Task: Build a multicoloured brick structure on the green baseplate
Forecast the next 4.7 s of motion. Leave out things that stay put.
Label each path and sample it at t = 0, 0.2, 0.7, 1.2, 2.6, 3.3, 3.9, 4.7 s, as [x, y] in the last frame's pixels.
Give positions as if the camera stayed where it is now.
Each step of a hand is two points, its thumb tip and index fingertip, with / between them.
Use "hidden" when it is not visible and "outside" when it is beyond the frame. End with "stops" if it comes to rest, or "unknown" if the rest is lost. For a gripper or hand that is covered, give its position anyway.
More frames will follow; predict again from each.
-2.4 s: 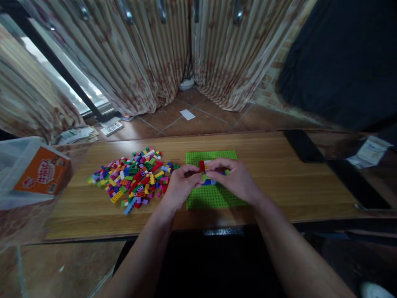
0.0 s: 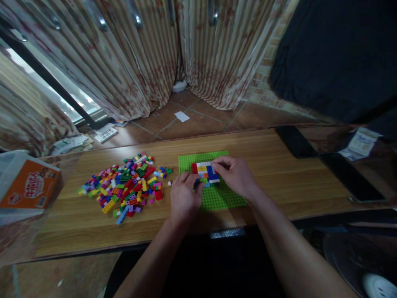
left hand: [202, 183]/[201, 180] [202, 184]/[200, 177] [195, 182]/[195, 175] [198, 182]/[195, 175] [108, 166]/[120, 168] [102, 172]/[109, 171] [103, 175]/[109, 172] [145, 196]/[153, 189]
right hand: [214, 165]/[211, 167] [211, 169]/[207, 169] [208, 177]/[211, 170] [205, 176]/[211, 170] [175, 185]/[173, 187] [164, 187]/[160, 185] [148, 206]/[148, 208] [170, 186]/[169, 187]

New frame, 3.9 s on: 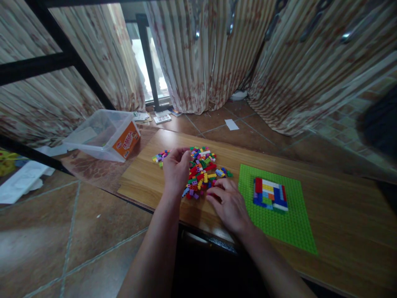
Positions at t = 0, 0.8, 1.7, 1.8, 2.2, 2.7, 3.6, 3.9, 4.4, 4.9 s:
small blue brick: hidden hidden [248, 187] [254, 192] [264, 198] [275, 201] stops
left hand: [191, 152]/[192, 152] [207, 185]/[214, 182] [247, 190]/[250, 190] [252, 196]/[256, 195] [263, 202]/[266, 200] [273, 203]/[276, 200] [269, 201]/[273, 198] [270, 202]/[274, 198] stops
right hand: [208, 195]/[205, 196] [236, 188]/[233, 187] [285, 176]/[276, 175] [296, 175]/[287, 174] [307, 175]/[297, 174] [311, 177]/[301, 176] [281, 196]/[279, 196] [279, 199]/[278, 198] [282, 196]/[278, 199] [279, 200]/[278, 199]

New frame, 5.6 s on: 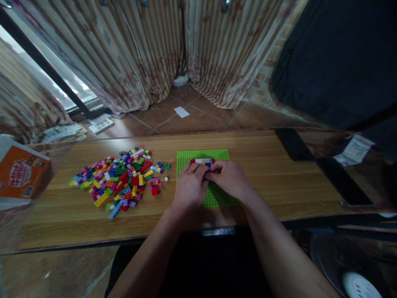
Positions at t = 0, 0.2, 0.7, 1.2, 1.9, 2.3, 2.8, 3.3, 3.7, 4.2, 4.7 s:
small green brick: [167, 166] [167, 166] [167, 166] [167, 166] [167, 166] [167, 166] [168, 166] [170, 169] [178, 171] [203, 179] hidden
left hand: [205, 179]/[209, 170] [204, 180]/[208, 169] [201, 181]/[206, 169] [203, 181]/[207, 176] [175, 173]/[178, 170] [140, 184]/[147, 176] [136, 177]/[143, 172] [157, 177]/[162, 170] [183, 174]/[184, 172] [204, 181]/[206, 177] [205, 180]/[207, 176]
right hand: [206, 175]/[209, 175] [205, 175]/[209, 175] [206, 175]/[210, 174] [209, 175]/[212, 174] [206, 164]/[207, 168] [187, 170]/[187, 174] [168, 170]/[165, 168] [171, 172]/[171, 172] [178, 169]/[181, 173] [219, 145]/[220, 153] [219, 146]/[219, 152]

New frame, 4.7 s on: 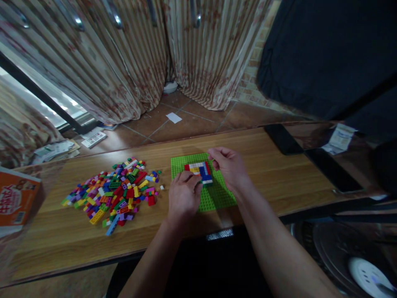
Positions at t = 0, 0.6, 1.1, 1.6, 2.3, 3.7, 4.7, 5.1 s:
long red brick: hidden hidden hidden hidden hidden hidden [168, 175] [200, 187]
left hand: [200, 185]/[202, 180] [196, 179]/[191, 170] [197, 179]/[190, 170] [167, 170]/[169, 166] [82, 180]/[85, 174] [140, 184]/[144, 183] [167, 180]/[169, 177] [195, 191]/[199, 188]
right hand: [209, 150]/[210, 156] [210, 150]/[210, 156] [211, 150]/[213, 158] [206, 152]/[208, 160] [159, 191]/[158, 194] [158, 182]/[152, 186] [176, 172]/[174, 169] [208, 187]/[206, 189]

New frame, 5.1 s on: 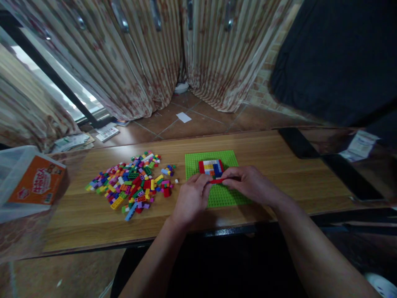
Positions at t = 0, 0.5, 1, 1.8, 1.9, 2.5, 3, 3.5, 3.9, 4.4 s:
left hand: [210, 185]/[214, 183] [204, 179]/[200, 171] [209, 179]/[201, 169] [210, 180]/[200, 169] [210, 180]/[200, 169] [158, 160]/[157, 158] [89, 170]/[93, 169] [70, 179]/[73, 176] [94, 183]/[97, 180] [117, 188]/[122, 178]
right hand: [223, 182]/[220, 185] [224, 181]/[224, 184] [226, 176]/[227, 179] [222, 177]/[226, 180] [222, 178]/[226, 180] [215, 161]/[217, 171] [172, 191]/[173, 195] [138, 220]/[132, 223] [128, 223]/[120, 220] [150, 200]/[142, 200]

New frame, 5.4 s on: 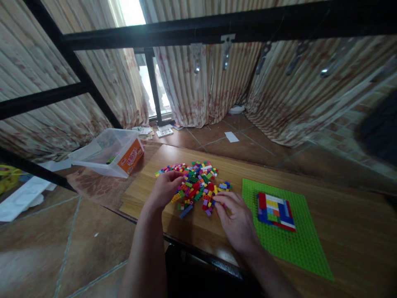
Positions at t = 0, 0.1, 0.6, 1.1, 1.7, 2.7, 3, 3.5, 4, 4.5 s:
pink brick: [185, 178] [195, 182] [214, 198] [223, 193] [222, 192] [225, 184] [236, 189] [261, 201] [264, 209] [262, 210]
small yellow brick: hidden hidden [216, 201] [224, 197] [223, 196] [221, 197] hidden hidden hidden hidden
left hand: [188, 178]/[187, 179] [198, 184]/[197, 184] [219, 193]/[217, 198] [223, 196]/[221, 195] [225, 195]/[222, 193] [228, 191]/[223, 187] [237, 195]/[236, 193] [265, 209]/[262, 204] [266, 215]/[266, 213] [263, 216]/[262, 205]
right hand: [217, 202]/[212, 200] [219, 199]/[215, 193] [220, 199]/[217, 192] [226, 195]/[224, 191] [226, 195]/[224, 192] [219, 204]/[218, 190] [247, 194]/[241, 190] [262, 200]/[257, 196] [289, 195]/[282, 193] [298, 195]/[290, 193]

